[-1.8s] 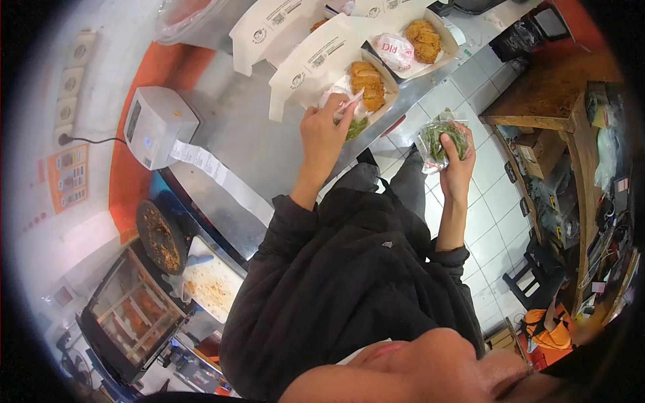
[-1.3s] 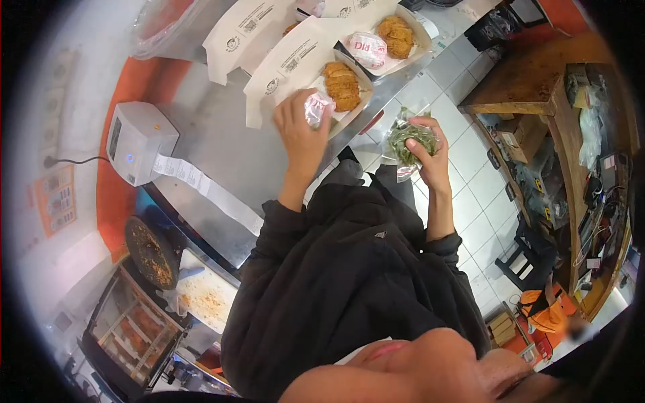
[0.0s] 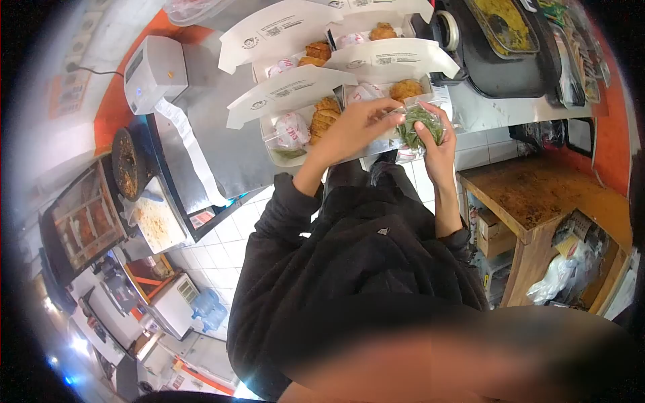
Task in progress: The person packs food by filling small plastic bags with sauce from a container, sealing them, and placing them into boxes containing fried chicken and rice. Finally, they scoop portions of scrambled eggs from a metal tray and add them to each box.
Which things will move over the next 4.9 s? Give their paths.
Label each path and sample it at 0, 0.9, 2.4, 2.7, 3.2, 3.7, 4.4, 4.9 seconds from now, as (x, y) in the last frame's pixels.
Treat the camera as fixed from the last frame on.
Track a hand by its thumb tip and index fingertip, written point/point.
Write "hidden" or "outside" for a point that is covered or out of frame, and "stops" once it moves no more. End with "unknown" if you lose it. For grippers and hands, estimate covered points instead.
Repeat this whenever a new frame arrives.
bunch of small bags of green sauce: (419, 127) (341, 98) (383, 220) (387, 212) (393, 219) (398, 219) hidden hidden
small bag of green sauce: hidden hidden (399, 190) (420, 83) hidden hidden hidden hidden
left hand: (398, 118)/(398, 114) (221, 64)/(215, 49) (401, 179)/(404, 173) (420, 42)/(422, 37) (374, 45)/(383, 43) (371, 52)/(381, 48) (381, 217)/(416, 239) (353, 75)/(373, 62)
right hand: (416, 121)/(418, 103) (333, 95)/(344, 81) (374, 219)/(383, 205) (383, 210)/(391, 197) (391, 214)/(399, 200) (397, 214)/(401, 200) (403, 199)/(400, 163) (391, 223)/(387, 169)

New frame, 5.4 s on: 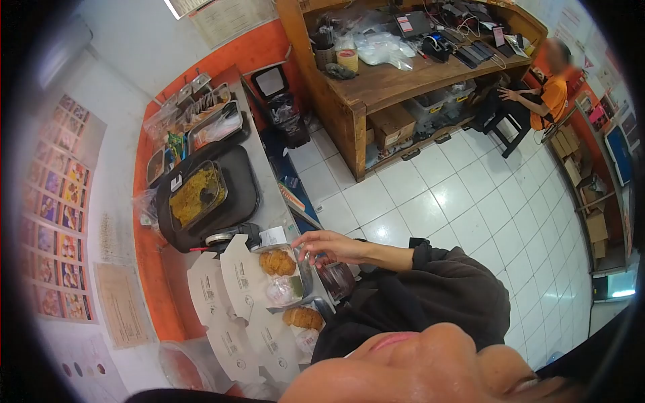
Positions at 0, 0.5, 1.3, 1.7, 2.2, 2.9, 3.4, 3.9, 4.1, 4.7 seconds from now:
small clear zip bag: hidden hidden hidden hidden hidden hidden (210, 128) (237, 71) (234, 71) (215, 73)
left hand: (180, 374)/(176, 375) (184, 370)/(180, 371) (139, 347)/(133, 343) (340, 172)/(340, 166) (313, 198)/(312, 196) (234, 130)/(223, 131) (216, 121)/(214, 124) (240, 70)/(239, 70) (234, 70)/(232, 69) (221, 73)/(219, 74)
right hand: (306, 244)/(294, 245) (310, 246)/(300, 243) (426, 243)/(421, 237) (421, 183)/(416, 182) (375, 154)/(374, 155) (327, 99)/(323, 99) (302, 67)/(298, 66) (242, 74)/(232, 68) (236, 71)/(231, 70) (217, 69)/(216, 69)

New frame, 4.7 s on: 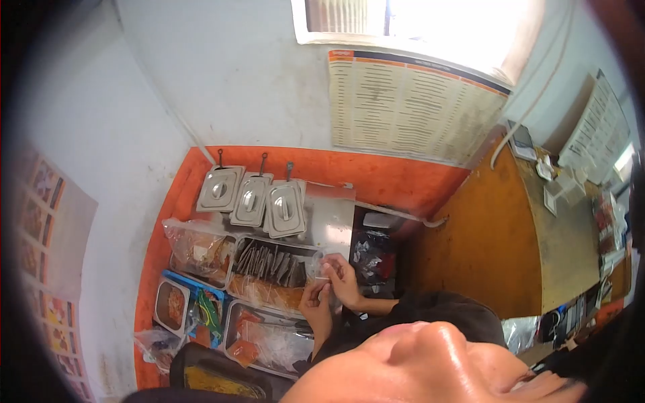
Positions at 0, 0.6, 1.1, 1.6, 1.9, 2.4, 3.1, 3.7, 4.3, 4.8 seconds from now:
small clear zip bag: (319, 270) (286, 294) (278, 308) (286, 299) (284, 285) (277, 267) (262, 258) (254, 302) (225, 271) (220, 252)
steel container lid: (220, 188) (220, 188) (220, 188) (220, 188) (220, 188) (220, 188) (220, 188) (219, 192) (253, 204) (246, 201)
small black ladle: (221, 157) (221, 157) (221, 157) (221, 157) (221, 157) (221, 157) (221, 157) (221, 157) (221, 157) (222, 175)
left hand: (328, 284)/(324, 279) (297, 297)/(293, 298) (279, 310)/(281, 310) (292, 303)/(293, 306) (283, 289)/(287, 295) (275, 268)/(268, 270) (271, 261)/(248, 250) (234, 312)/(245, 289) (206, 279)/(221, 264) (207, 250)/(218, 243)
right hand: (325, 263)/(323, 258) (292, 301)/(290, 297) (285, 305)/(284, 305) (295, 298)/(290, 296) (284, 278)/(278, 274) (287, 265)/(268, 262) (270, 248)/(259, 242) (221, 187)/(213, 191) (250, 199)/(247, 201) (224, 164)/(218, 162)

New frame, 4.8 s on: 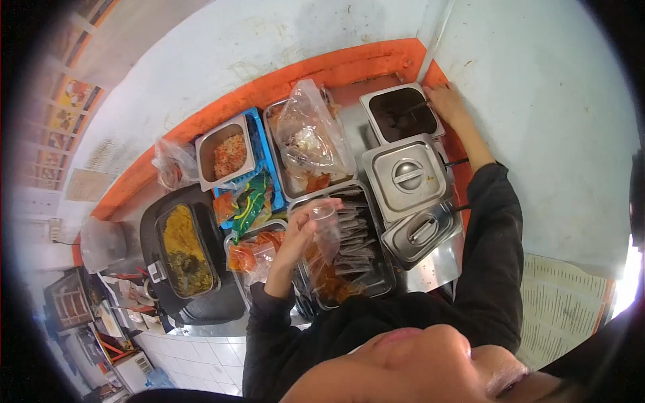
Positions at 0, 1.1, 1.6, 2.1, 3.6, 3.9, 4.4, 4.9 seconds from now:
small clear zip bag: (324, 226) (371, 109) (392, 111) (394, 111) (394, 116) (390, 113) (388, 114) (393, 120)
small black ladle: (416, 106) (414, 116) (432, 114) (428, 115) (427, 107) (423, 117) (420, 122) (432, 132)
left hand: (313, 220)/(335, 199) (392, 115)/(368, 89) (407, 117)/(389, 95) (410, 117)/(393, 94) (408, 123)/(390, 100) (405, 119)/(387, 98) (403, 121)/(386, 102) (405, 125)/(389, 104)
right hand: (430, 99)/(428, 90) (434, 130)/(428, 125) (450, 140)/(446, 133) (452, 141)/(450, 132) (451, 131)/(445, 124) (451, 141)/(448, 131) (451, 148)/(445, 133) (437, 130)/(436, 122)

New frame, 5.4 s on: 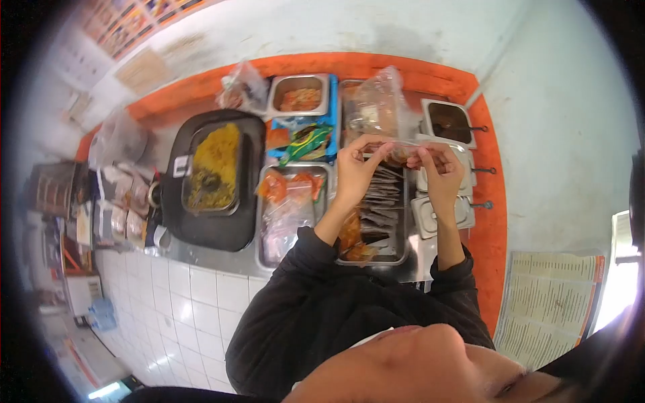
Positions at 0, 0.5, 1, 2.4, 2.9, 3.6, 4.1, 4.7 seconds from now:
small clear zip bag: (400, 152) (175, 216) (122, 240) hidden hidden hidden hidden hidden
small clear zip bag: hidden hidden hidden (275, 235) (296, 232) (299, 235) (341, 234) (406, 143)
left hand: (388, 142)/(386, 135) (162, 216)/(164, 212) (119, 243)/(115, 242) (249, 228)/(249, 224) (289, 232)/(289, 230) (291, 240)/(287, 240) (330, 248)/(333, 241) (413, 153)/(410, 131)
right hand: (422, 147)/(420, 144) (181, 207)/(181, 202) (121, 234)/(124, 232) (295, 241)/(298, 237) (307, 224)/(314, 222) (295, 244)/(302, 241) (338, 244)/(338, 226) (463, 124)/(466, 122)

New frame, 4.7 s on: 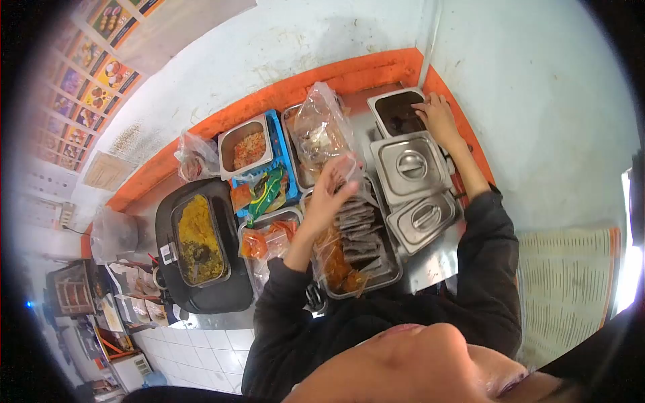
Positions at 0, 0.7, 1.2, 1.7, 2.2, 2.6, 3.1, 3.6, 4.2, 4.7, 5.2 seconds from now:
small clear zip bag: (348, 173) (366, 96) (380, 98) (395, 108) (393, 108) (389, 108) (382, 106) (388, 106) (388, 107) (393, 113) (362, 175)
small black ladle: (418, 113) (409, 122) (418, 110) (429, 102) (418, 106) (425, 98) (419, 119) (420, 101) (415, 110) (426, 129) (426, 129)
left hand: (357, 183)/(350, 156) (370, 95)/(371, 92) (392, 104)/(373, 84) (407, 115)/(393, 97) (405, 112)/(392, 97) (399, 113)/(385, 96) (393, 111)/(378, 95) (399, 110)/(384, 96) (398, 110)/(385, 96) (402, 118)/(388, 101) (340, 168)/(338, 162)
right hand: (417, 112)/(419, 107) (411, 120)/(411, 121) (429, 120)/(426, 116) (445, 118)/(442, 111) (440, 123)/(437, 112) (440, 111)/(438, 107) (420, 119)/(417, 115) (439, 116)/(436, 106) (440, 125)/(433, 113) (419, 122)/(416, 113) (382, 166)/(381, 161)

